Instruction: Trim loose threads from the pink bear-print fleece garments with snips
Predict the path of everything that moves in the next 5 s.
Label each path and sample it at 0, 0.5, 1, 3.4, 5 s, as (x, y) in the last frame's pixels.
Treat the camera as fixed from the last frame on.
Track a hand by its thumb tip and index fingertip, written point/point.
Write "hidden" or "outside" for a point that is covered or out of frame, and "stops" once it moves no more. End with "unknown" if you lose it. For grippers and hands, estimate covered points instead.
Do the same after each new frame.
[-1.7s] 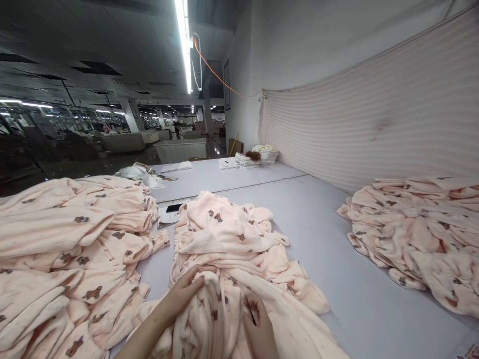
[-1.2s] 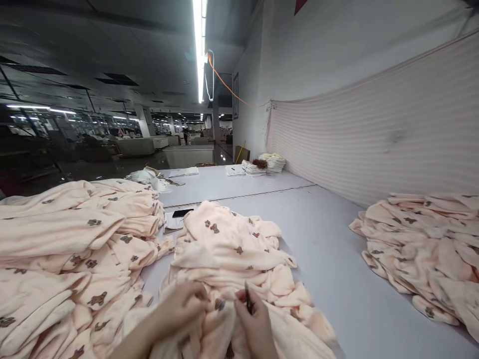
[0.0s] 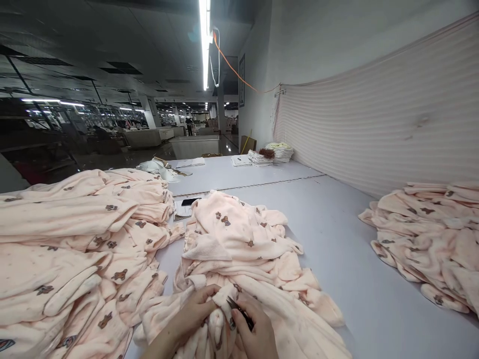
black thread snips: (241, 312) (252, 294) (245, 302) hidden (250, 334)
pink bear-print fleece garment: (221, 319) (227, 317) (220, 313) (192, 271) (243, 295)
right hand: (236, 307)/(232, 304) (244, 292)/(241, 295) (238, 303)/(233, 298) unknown

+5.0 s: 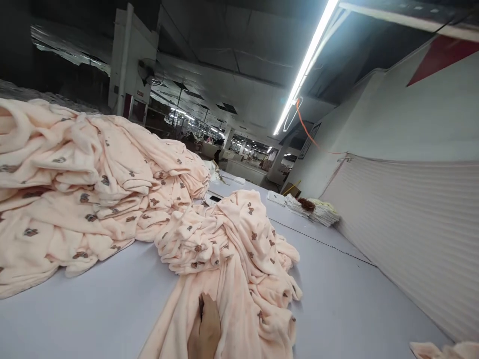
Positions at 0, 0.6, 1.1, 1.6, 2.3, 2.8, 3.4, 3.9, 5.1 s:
black thread snips: (201, 306) (211, 304) outside outside outside outside outside outside outside
pink bear-print fleece garment: (213, 284) (206, 279) (201, 324) (208, 329) (214, 336) (212, 335) (213, 339) (185, 321) (209, 338)
right hand: (197, 298)/(201, 291) (209, 299)/(206, 291) outside outside outside outside outside outside outside

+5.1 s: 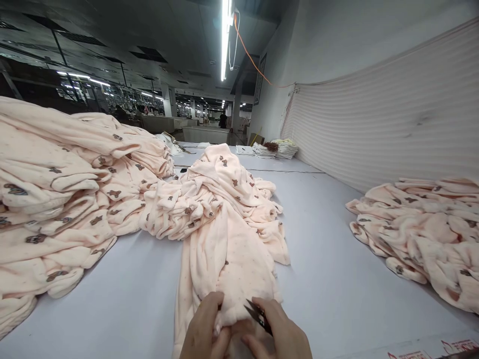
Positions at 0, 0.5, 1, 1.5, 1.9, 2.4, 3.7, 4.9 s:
black thread snips: (259, 316) (245, 299) (262, 305) (258, 275) (256, 288) (240, 294) (243, 266) (242, 295)
pink bear-print fleece garment: (228, 264) (225, 260) (221, 265) (219, 256) (220, 252) (217, 251) (213, 249) (203, 241)
left hand: (222, 327)/(226, 327) (225, 289)/(239, 301) (196, 261)/(203, 266) (213, 307)/(214, 296) (214, 282)/(219, 282) (219, 291)/(223, 284) (207, 266)/(221, 278) (147, 248)/(144, 238)
right hand: (257, 321)/(253, 307) (245, 304)/(239, 291) (246, 319)/(245, 299) (248, 275)/(246, 285) (257, 290)/(250, 277) (246, 291)/(237, 265) (239, 267)/(237, 265) (238, 296)/(235, 296)

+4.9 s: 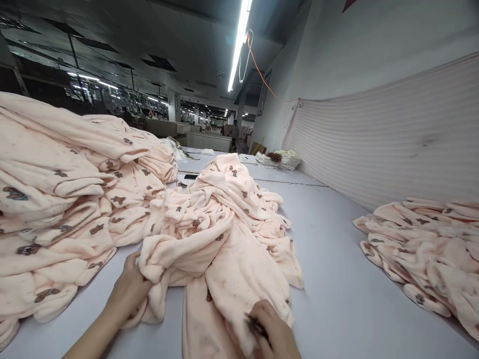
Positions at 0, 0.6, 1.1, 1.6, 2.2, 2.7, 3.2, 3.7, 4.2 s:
black thread snips: (257, 326) (269, 290) (256, 291) (257, 306) (247, 296) (242, 301) (264, 313) (271, 281) (247, 283)
pink bear-print fleece garment: (213, 257) (222, 258) (221, 257) (224, 259) (225, 254) (225, 256) (221, 269) (228, 259) (227, 257)
left hand: (152, 263)/(148, 251) (186, 274)/(183, 256) (230, 305)/(228, 297) (226, 310)/(227, 305) (225, 282)/(242, 288) (232, 281)/(246, 285) unknown
right hand: (253, 327)/(249, 327) (256, 289)/(255, 298) (249, 289)/(247, 291) (262, 304)/(254, 300) (240, 298)/(238, 292) (248, 300)/(243, 288) (265, 316)/(257, 311) (258, 280)/(258, 287) (247, 288)/(239, 289)

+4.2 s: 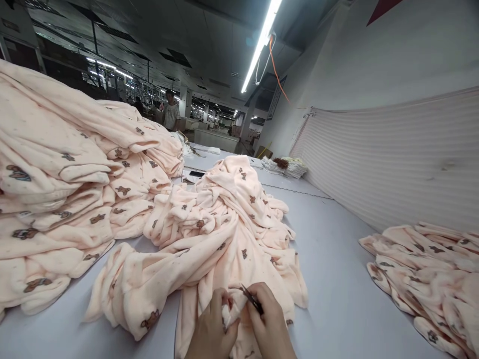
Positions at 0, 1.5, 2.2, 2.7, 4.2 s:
black thread snips: (253, 300) (260, 303) (259, 309) (243, 304) (243, 291)
left hand: (228, 318)/(230, 309) (231, 312)/(232, 311) (223, 313)/(226, 298) (218, 314)/(227, 295) (216, 283)/(226, 284)
right hand: (252, 306)/(243, 306) (251, 302)/(249, 298) (252, 309)/(252, 298) (248, 312)/(242, 293) (237, 288)/(231, 283)

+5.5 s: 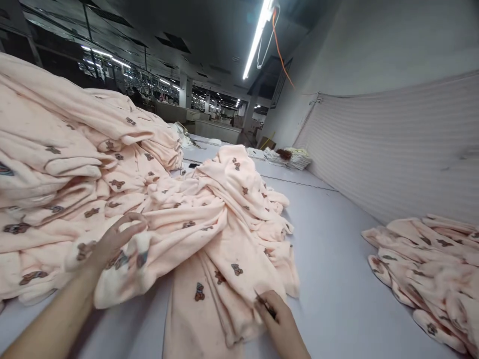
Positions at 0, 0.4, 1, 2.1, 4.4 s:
black thread snips: (266, 306) (242, 287) (224, 317) (237, 289) (243, 318)
pink bear-print fleece garment: (206, 249) (208, 260) (193, 259) (197, 259) (192, 260)
right hand: (255, 301)/(256, 310) (231, 286)/(231, 286) (219, 319)/(219, 302) (234, 290)/(232, 285) (241, 325)/(236, 323)

